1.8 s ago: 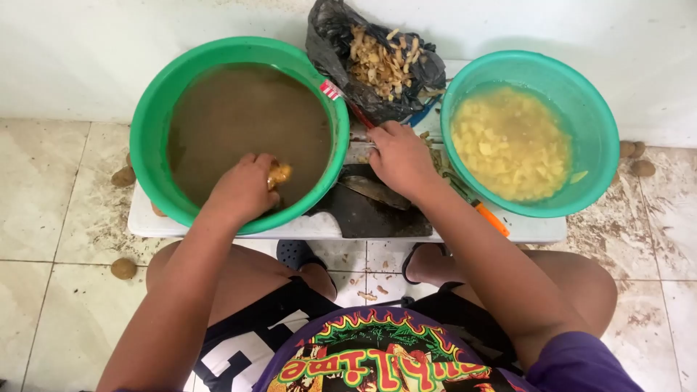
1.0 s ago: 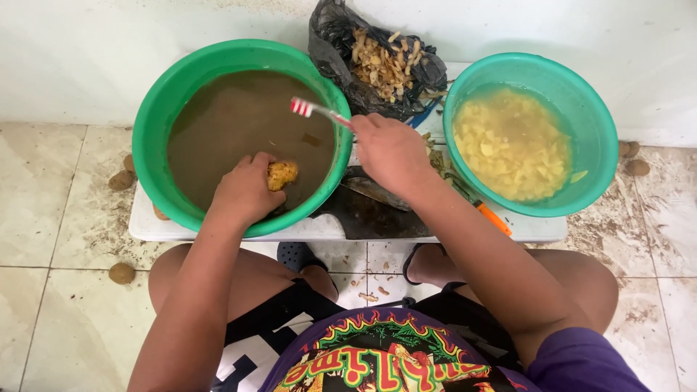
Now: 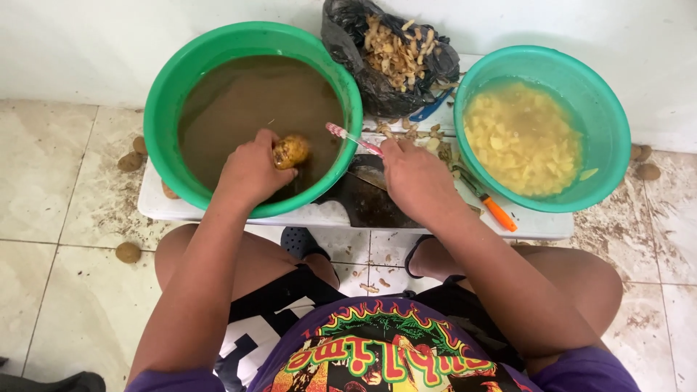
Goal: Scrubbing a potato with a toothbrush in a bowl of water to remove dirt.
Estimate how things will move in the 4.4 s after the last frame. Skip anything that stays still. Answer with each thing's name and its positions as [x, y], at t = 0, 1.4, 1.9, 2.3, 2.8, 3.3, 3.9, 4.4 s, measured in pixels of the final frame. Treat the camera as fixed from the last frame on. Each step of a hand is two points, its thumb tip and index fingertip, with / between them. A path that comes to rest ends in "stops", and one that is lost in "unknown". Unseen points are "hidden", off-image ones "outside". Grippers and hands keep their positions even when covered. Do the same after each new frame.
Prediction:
red and white toothbrush: [360, 142] [330, 133] [336, 128] [307, 162] [328, 135] [318, 155] [317, 166] [325, 127]
left hand: [292, 175]/[274, 146] [289, 177]/[284, 149] [293, 163]/[275, 136] [299, 166]/[279, 138] [301, 177]/[282, 155] [311, 167]/[286, 152] [307, 170]/[285, 162] [285, 152]/[280, 142]
right hand: [388, 160]/[387, 157] [346, 144]/[346, 142] [366, 155]/[363, 148] [339, 185]/[329, 175] [356, 150]/[353, 153] [346, 170]/[346, 169] [349, 186]/[345, 184] [350, 134]/[346, 135]

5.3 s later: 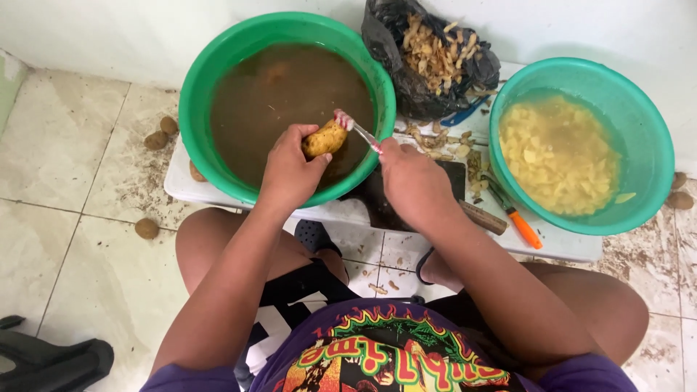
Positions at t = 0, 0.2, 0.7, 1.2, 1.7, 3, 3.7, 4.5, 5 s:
yellow-brown potato: [325, 138] [324, 140] [331, 152] [323, 147] [322, 145] [322, 142] [321, 140] [327, 151] [323, 147]
red and white toothbrush: [365, 134] [360, 137] [380, 124] [362, 119] [337, 165] [358, 139] [359, 141] [383, 140] [358, 125]
left hand: [328, 156]/[315, 129] [326, 156]/[315, 129] [326, 155]/[322, 132] [328, 165]/[307, 147] [328, 165]/[310, 137] [320, 165]/[313, 128] [320, 162]/[312, 128] [328, 169]/[319, 147] [319, 163]/[310, 150]
right hand: [383, 160]/[387, 161] [383, 167]/[386, 168] [397, 151]/[405, 145] [387, 141]/[388, 136] [360, 190]/[358, 185] [375, 165]/[379, 166] [372, 163]/[382, 164] [400, 164]/[406, 162] [377, 139]/[376, 140]

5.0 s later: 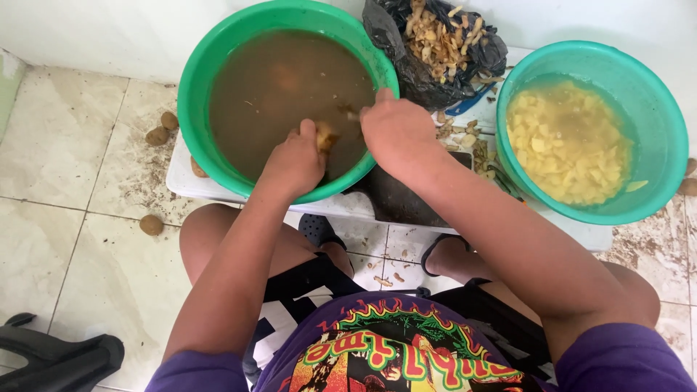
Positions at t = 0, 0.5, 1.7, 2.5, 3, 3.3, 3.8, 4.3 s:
yellow-brown potato: [323, 138] [331, 134] [325, 131] [323, 133] [316, 141] [305, 124] [306, 122] [315, 126]
red and white toothbrush: [358, 114] [388, 120] [357, 128] [353, 129] [351, 119] [350, 119] [341, 135] [345, 121]
left hand: [320, 155]/[310, 142] [341, 153]/[322, 116] [338, 144]/[319, 118] [334, 147]/[315, 125] [319, 158]/[306, 129] [299, 122]/[286, 93] [312, 149]/[306, 107] [320, 157]/[317, 113]
right hand: [378, 128]/[377, 129] [408, 131]/[417, 139] [377, 153]/[383, 156] [377, 150]/[381, 152] [373, 122]/[377, 130] [377, 140]/[376, 139] [362, 158]/[364, 157] [360, 146]/[368, 149]

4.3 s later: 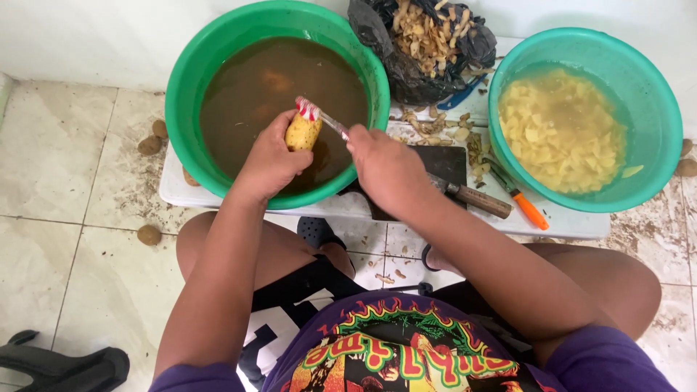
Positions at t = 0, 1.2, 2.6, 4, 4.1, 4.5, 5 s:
yellow-brown potato: [303, 130] [311, 138] [311, 128] [329, 146] [327, 146] [323, 149] [312, 148]
red and white toothbrush: [332, 124] [353, 140] [330, 152] [378, 133] [376, 136] [378, 141] [378, 143]
left hand: [309, 161]/[305, 117] [313, 166]/[315, 115] [313, 152]/[301, 121] [314, 165]/[327, 132] [315, 165]/[327, 131] [315, 162]/[323, 132] [305, 157]/[311, 130]
right hand: [349, 148]/[357, 150] [369, 166]/[375, 164] [362, 170]/[356, 166] [399, 156]/[396, 142] [397, 158]/[394, 145] [398, 161]/[395, 149] [399, 164]/[396, 150]

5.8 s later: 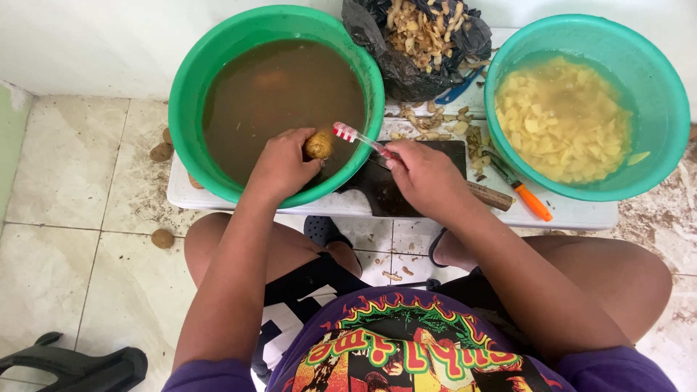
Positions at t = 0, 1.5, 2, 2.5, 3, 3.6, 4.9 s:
yellow-brown potato: [318, 145] [310, 156] [308, 130] [303, 124] [306, 129] [306, 128] [302, 123]
red and white toothbrush: [370, 143] [336, 115] [339, 138] [335, 143] [347, 127] [338, 130] [369, 117]
left hand: [320, 161]/[313, 131] [317, 173]/[299, 151] [313, 156]/[301, 128] [308, 145]/[296, 124] [317, 152]/[297, 115] [318, 150]/[295, 117] [311, 143]/[291, 108]
right hand: [389, 160]/[385, 149] [353, 117]/[361, 124] [357, 166]/[357, 161] [358, 165]/[355, 154] [363, 149]/[363, 137] [353, 150]/[353, 143] [384, 143]/[385, 131]

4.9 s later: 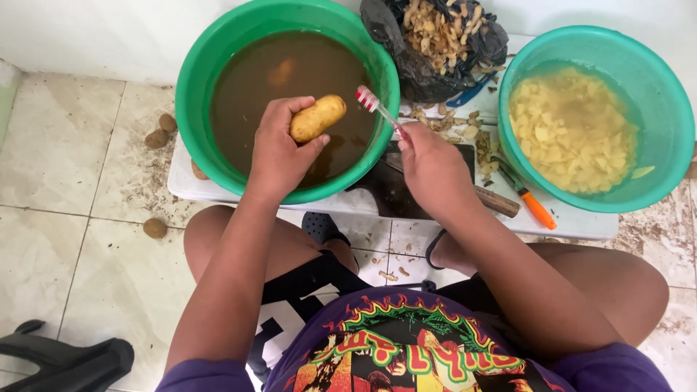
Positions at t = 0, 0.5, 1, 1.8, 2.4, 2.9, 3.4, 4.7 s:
yellow-brown potato: [318, 118] [318, 143] [319, 131] [316, 127] [326, 130] [323, 132] [319, 131] [317, 119]
red and white toothbrush: [388, 115] [382, 118] [350, 125] [355, 129] [356, 126] [371, 120] [351, 115] [345, 145]
left hand: [326, 139]/[309, 101] [317, 161]/[311, 129] [318, 154]/[308, 119] [323, 148]/[307, 115] [339, 148]/[327, 115] [335, 155]/[317, 109] [316, 127]/[314, 120] [331, 148]/[319, 117]
right hand: [401, 143]/[402, 131] [402, 141]/[400, 130] [379, 134]/[379, 138] [375, 159]/[378, 158] [370, 154]/[370, 147] [381, 144]/[384, 142] [379, 120]/[380, 127] [362, 168]/[359, 156]

